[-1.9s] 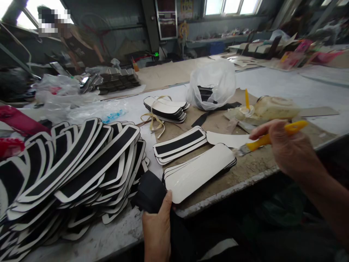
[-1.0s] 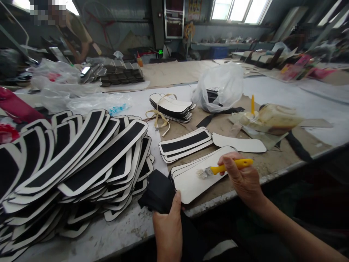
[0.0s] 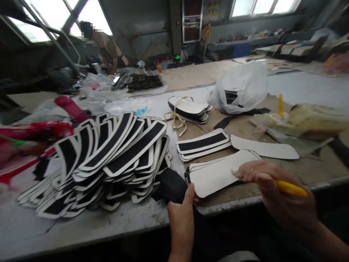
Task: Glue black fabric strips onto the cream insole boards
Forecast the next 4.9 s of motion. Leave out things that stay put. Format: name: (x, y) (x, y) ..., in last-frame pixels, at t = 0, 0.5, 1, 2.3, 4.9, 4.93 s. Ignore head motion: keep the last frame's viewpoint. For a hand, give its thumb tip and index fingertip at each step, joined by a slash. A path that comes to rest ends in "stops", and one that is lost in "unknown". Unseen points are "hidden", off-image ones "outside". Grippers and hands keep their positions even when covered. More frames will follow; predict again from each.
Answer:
yellow-handled glue brush: (270, 183) (210, 193) (226, 196) (210, 170) (271, 151) (271, 151)
bundle of black fabric strips: (172, 187) (180, 199) (186, 208) (175, 186) stops
black fabric strip: hidden (185, 185) (200, 182) (217, 178) stops
left hand: (191, 184)/(192, 192) (204, 209)/(203, 212) (211, 209)/(211, 213) (192, 186)/(191, 190) (191, 184)/(186, 189) (191, 184)/(185, 187)
right hand: (257, 178)/(250, 185) (185, 198)/(195, 201) (203, 184)/(215, 197) (204, 177)/(212, 180) (258, 147)/(261, 156) (258, 148)/(261, 157)

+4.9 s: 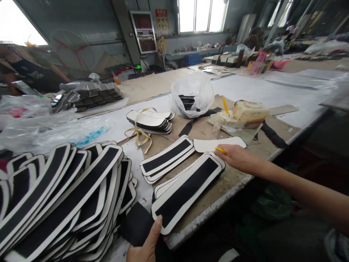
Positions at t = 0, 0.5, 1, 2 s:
yellow-handled glue brush: (225, 151) (238, 174) (244, 183) (246, 187)
bundle of black fabric strips: (137, 226) (133, 240) (131, 244) (131, 253)
cream insole board: (188, 192) (193, 200) (195, 209) (199, 216)
black fabric strip: (188, 192) (197, 194) (198, 202) (200, 209)
left hand: (159, 213)/(155, 217) (151, 231)/(142, 212) (152, 235)/(143, 218) (153, 236)/(145, 228)
right hand: (214, 151)/(220, 158) (214, 167)/(228, 172) (220, 173)/(226, 180) (222, 187)/(225, 187)

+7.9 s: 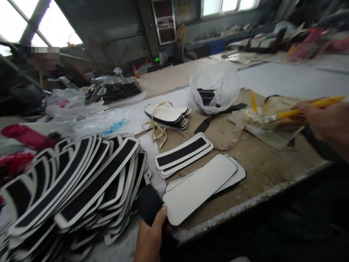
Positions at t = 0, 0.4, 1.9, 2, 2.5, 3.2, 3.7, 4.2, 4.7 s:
yellow-handled glue brush: (294, 112) (210, 191) (229, 191) (222, 205) (220, 200) (239, 179) (253, 185) (260, 216) (193, 244)
bundle of black fabric strips: hidden (149, 209) (149, 211) (149, 211) (147, 212) (149, 210) (150, 206) (136, 213) (157, 247)
right hand: (292, 104)/(289, 107) (211, 181)/(208, 185) (227, 196)/(217, 196) (221, 207)/(211, 207) (216, 199)/(213, 199) (237, 182)/(232, 178) (249, 189)/(240, 184) (239, 212)/(236, 217) (163, 251)/(178, 254)

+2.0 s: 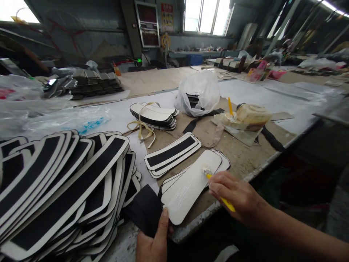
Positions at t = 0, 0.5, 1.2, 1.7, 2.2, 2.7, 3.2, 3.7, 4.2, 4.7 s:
yellow-handled glue brush: (219, 190) (219, 184) (231, 166) (242, 168) (255, 186) (203, 226) (220, 224) (225, 174) (184, 185) (183, 187)
bundle of black fabric strips: (146, 211) (144, 212) (145, 210) (148, 205) (135, 213) (164, 242) (170, 247) (141, 250) (145, 215) (145, 214)
black fabric strip: hidden hidden hidden hidden hidden (176, 201) (191, 191) (215, 177) (200, 188) (200, 189)
left hand: (166, 208)/(168, 230) (166, 209)/(168, 232) (166, 208)/(168, 231) (169, 204)/(169, 223) (163, 208)/(162, 216) (193, 247)/(192, 242) (201, 249)/(201, 249) (170, 237)/(168, 239) (169, 208)/(167, 213) (171, 202)/(170, 214)
right hand: (218, 193)/(210, 194) (216, 184)/(212, 185) (229, 168)/(225, 166) (239, 173)/(233, 169) (240, 186)/(236, 192) (176, 239)/(188, 240) (198, 200)/(200, 204) (207, 188)/(219, 187) (179, 196)/(186, 195) (180, 196)/(184, 195)

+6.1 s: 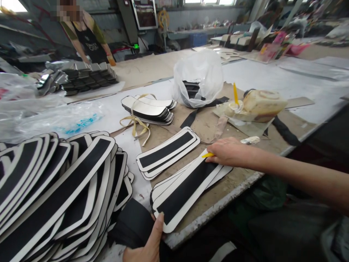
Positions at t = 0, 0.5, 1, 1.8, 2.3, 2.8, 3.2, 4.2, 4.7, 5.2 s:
yellow-handled glue brush: (225, 148) (226, 147) (230, 152) (243, 164) (257, 199) (263, 202) (249, 191) (246, 161) (191, 193) (200, 194)
bundle of black fabric strips: hidden hidden hidden (116, 260) outside (115, 259) outside (123, 237) (125, 226) (133, 222)
cream insole board: (188, 189) (188, 189) (188, 189) (192, 209) (195, 231) (194, 222) (194, 218) outside stops
black fabric strip: (188, 189) (186, 192) (187, 185) (196, 179) (195, 192) (189, 199) (196, 196) outside stops

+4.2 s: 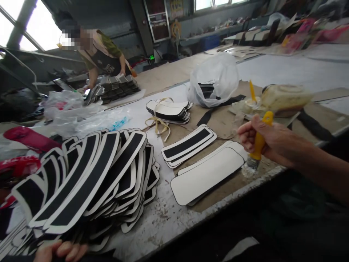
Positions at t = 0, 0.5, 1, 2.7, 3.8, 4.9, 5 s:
yellow-handled glue brush: (259, 143) (212, 169) (220, 172) (280, 96) (275, 113) (251, 152) (241, 169)
bundle of black fabric strips: (159, 202) (159, 196) (164, 196) hidden (164, 198) (165, 201) (165, 201)
right hand: (250, 118)/(239, 134) (216, 150)/(210, 164) (211, 167)/(217, 173) (276, 94)/(274, 97) (281, 104)/(276, 106) (247, 158)/(240, 156) (240, 170)/(232, 169)

